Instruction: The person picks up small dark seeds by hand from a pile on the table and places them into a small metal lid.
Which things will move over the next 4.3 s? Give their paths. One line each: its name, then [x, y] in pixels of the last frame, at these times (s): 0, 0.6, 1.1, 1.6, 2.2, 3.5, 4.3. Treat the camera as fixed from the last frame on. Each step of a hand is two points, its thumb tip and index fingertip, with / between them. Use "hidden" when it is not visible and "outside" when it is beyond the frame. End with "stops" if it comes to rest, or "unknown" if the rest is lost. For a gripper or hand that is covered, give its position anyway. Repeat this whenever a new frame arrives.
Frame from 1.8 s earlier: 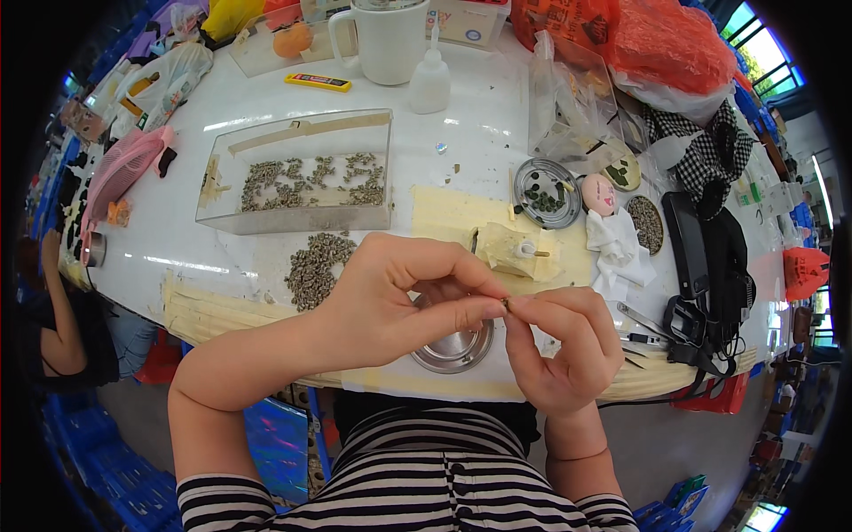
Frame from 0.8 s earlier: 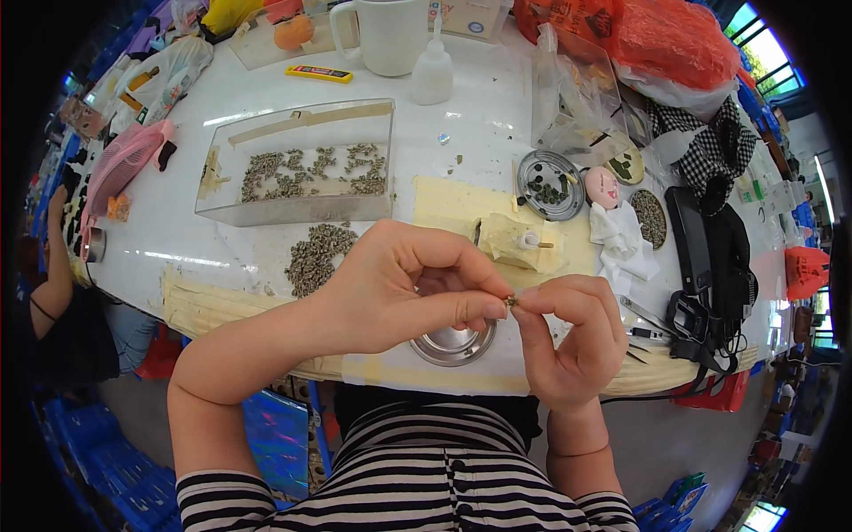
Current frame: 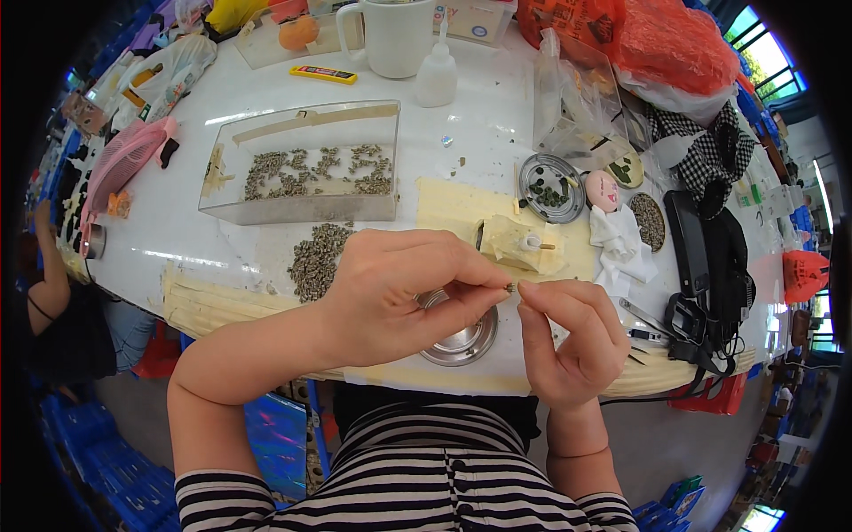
small dark metallic bead: [513, 287] [503, 286] [505, 291] [507, 294] [508, 294] [513, 312] [506, 290]
thin wooden applicator stick: [546, 247] [544, 246] [554, 298] [545, 301] [546, 301] [548, 240] [548, 240]
left hand: [486, 296]/[497, 280] [478, 293]/[489, 277] [482, 300]/[492, 285] [485, 302]/[500, 288] [487, 301]/[500, 288] [480, 314]/[506, 295] [477, 294]/[497, 278]
right hand: [518, 299]/[527, 280] [547, 253]/[558, 240] [576, 304]/[577, 289] [572, 306]/[572, 288] [567, 302]/[569, 288] [505, 319]/[512, 303] [505, 312]/[508, 282]

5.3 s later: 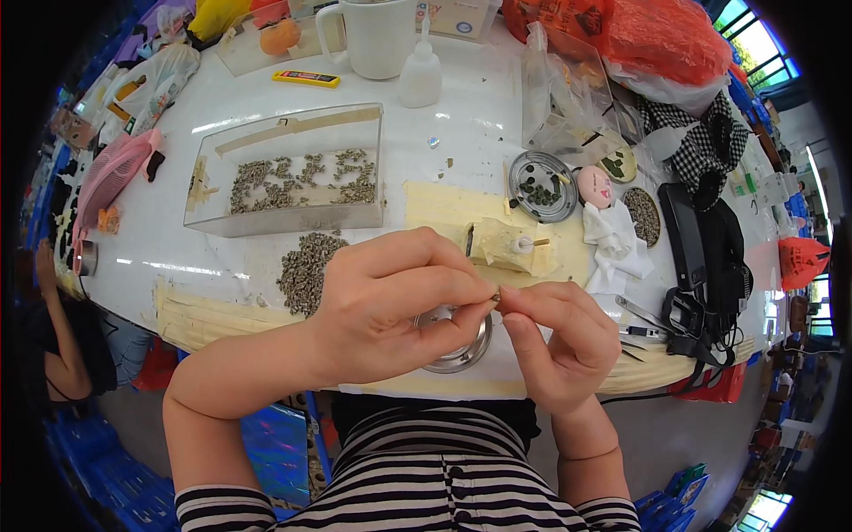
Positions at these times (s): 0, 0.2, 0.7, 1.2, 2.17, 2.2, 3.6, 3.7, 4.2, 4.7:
small dark metallic bead: [497, 298] [505, 317] [492, 308] [495, 300] [490, 305] [487, 305] [498, 313] [498, 308] stops

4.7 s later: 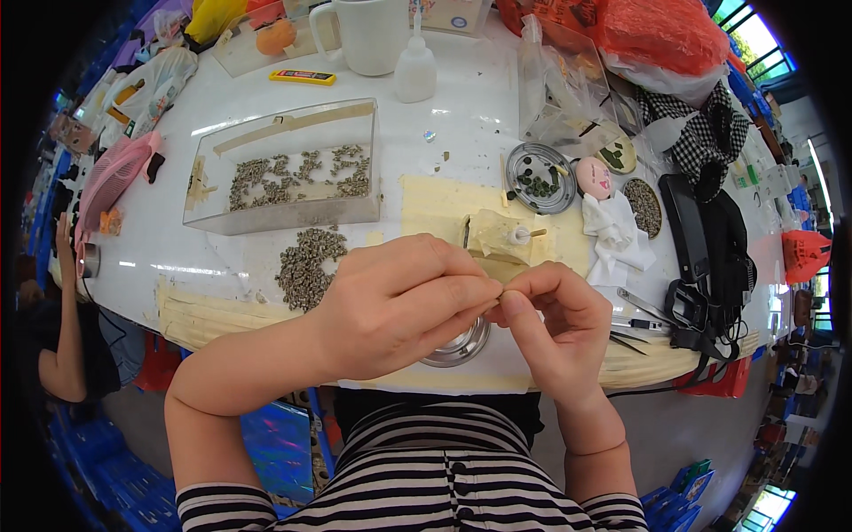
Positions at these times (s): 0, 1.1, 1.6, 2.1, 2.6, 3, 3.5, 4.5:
left hand: [472, 300]/[491, 287] [473, 298]/[488, 285] [451, 285]/[463, 267] [469, 303]/[486, 286] [476, 308]/[497, 293] [471, 300]/[489, 284] [440, 292]/[462, 272] [459, 311]/[485, 291]
right hand: [499, 303]/[501, 297] [499, 311]/[495, 294] [481, 299]/[479, 274] [493, 305]/[496, 294] [508, 301]/[493, 297] [498, 306]/[494, 292] [477, 301]/[483, 283] [494, 304]/[497, 297]

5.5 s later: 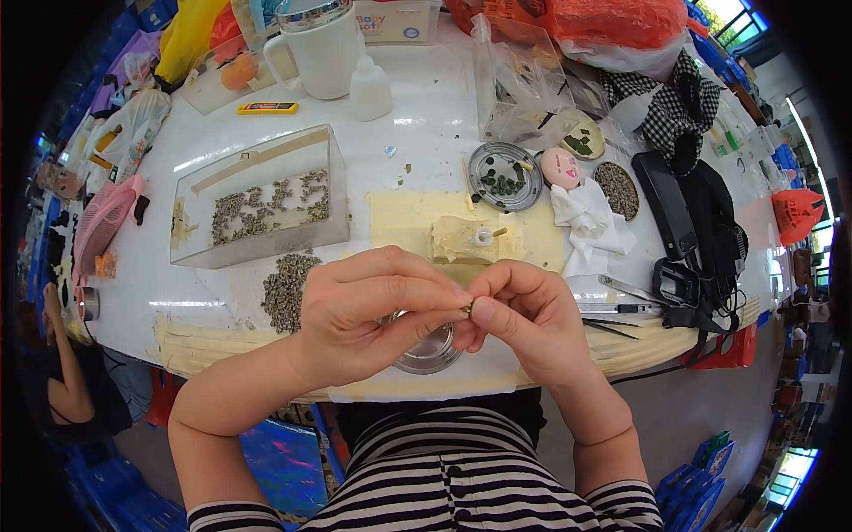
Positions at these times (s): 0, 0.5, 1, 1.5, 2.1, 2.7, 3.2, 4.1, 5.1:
small dark metallic bead: [470, 309] [459, 295] [463, 302] [468, 309] [460, 302] [465, 312] [469, 321] hidden hidden
left hand: [447, 316]/[460, 299] [435, 304]/[442, 288] [435, 308]/[445, 293] [445, 315]/[460, 301] [432, 307]/[446, 289] [430, 309]/[444, 290] [448, 326]/[462, 310] [431, 306]/[446, 291] [433, 305]/[446, 290]
right hand: [480, 307]/[461, 303] [467, 315]/[458, 291] [457, 311]/[461, 295] [476, 305]/[461, 303] [462, 313]/[460, 293] [460, 311]/[459, 295] [476, 317]/[463, 315] [455, 312]/[459, 295] [462, 307]/[466, 297]

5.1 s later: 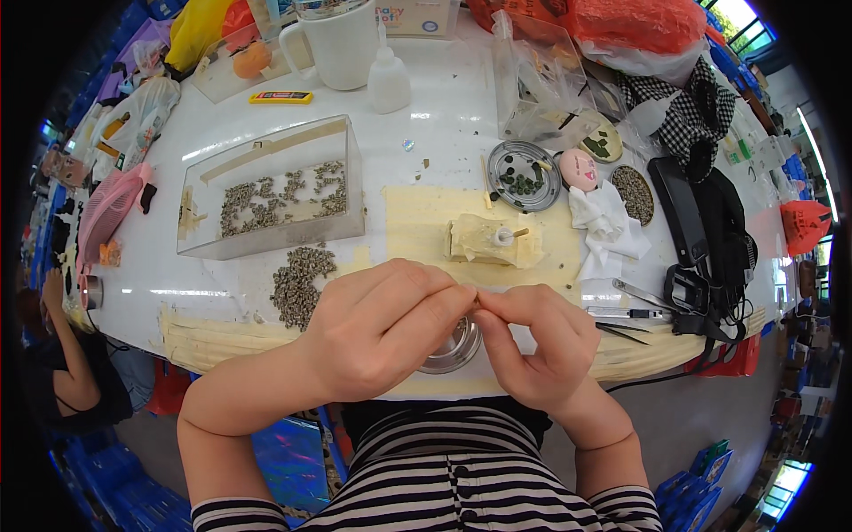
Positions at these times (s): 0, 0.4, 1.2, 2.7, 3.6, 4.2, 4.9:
left hand: [448, 304]/[463, 290] [447, 312]/[469, 299] [437, 305]/[460, 287] [467, 308]/[477, 290] [451, 297]/[460, 284] [453, 303]/[460, 292] [463, 314]/[469, 305]
right hand: [478, 307]/[483, 297] [482, 316]/[478, 303] [473, 312]/[479, 302] [493, 299]/[487, 296] [482, 314]/[475, 281] [485, 319]/[476, 284] [476, 327]/[475, 299]

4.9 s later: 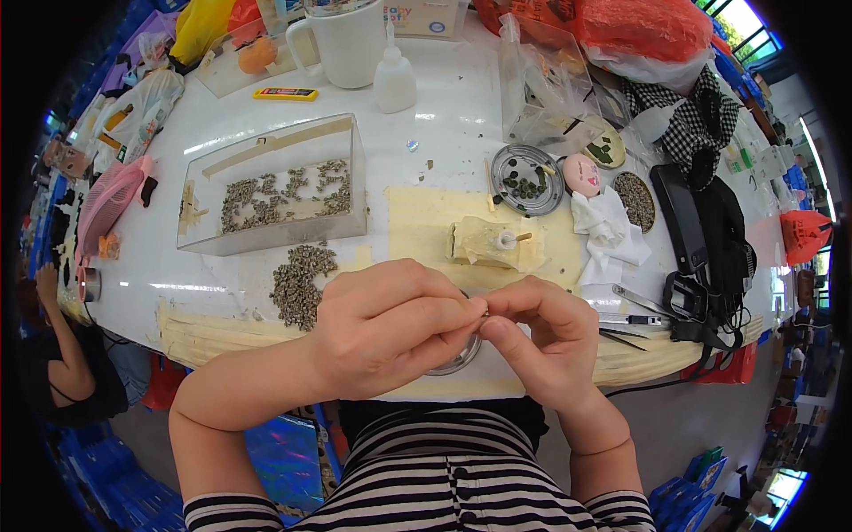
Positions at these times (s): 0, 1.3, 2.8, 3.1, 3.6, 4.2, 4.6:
small dark metallic bead: [485, 315] [477, 298] [480, 302] [482, 310] [483, 308] [481, 301] [480, 297]
left hand: [465, 317]/[472, 308] [455, 305]/[460, 297] [457, 308]/[467, 296] [460, 312]/[471, 299] [462, 312]/[470, 297] [460, 307]/[472, 293] [455, 301]/[466, 289]
right hand: [478, 330]/[477, 302] [477, 318]/[480, 281] [480, 323]/[488, 302] [477, 321]/[481, 294] [482, 320]/[492, 302] [486, 316]/[488, 290] [492, 319]/[488, 292]

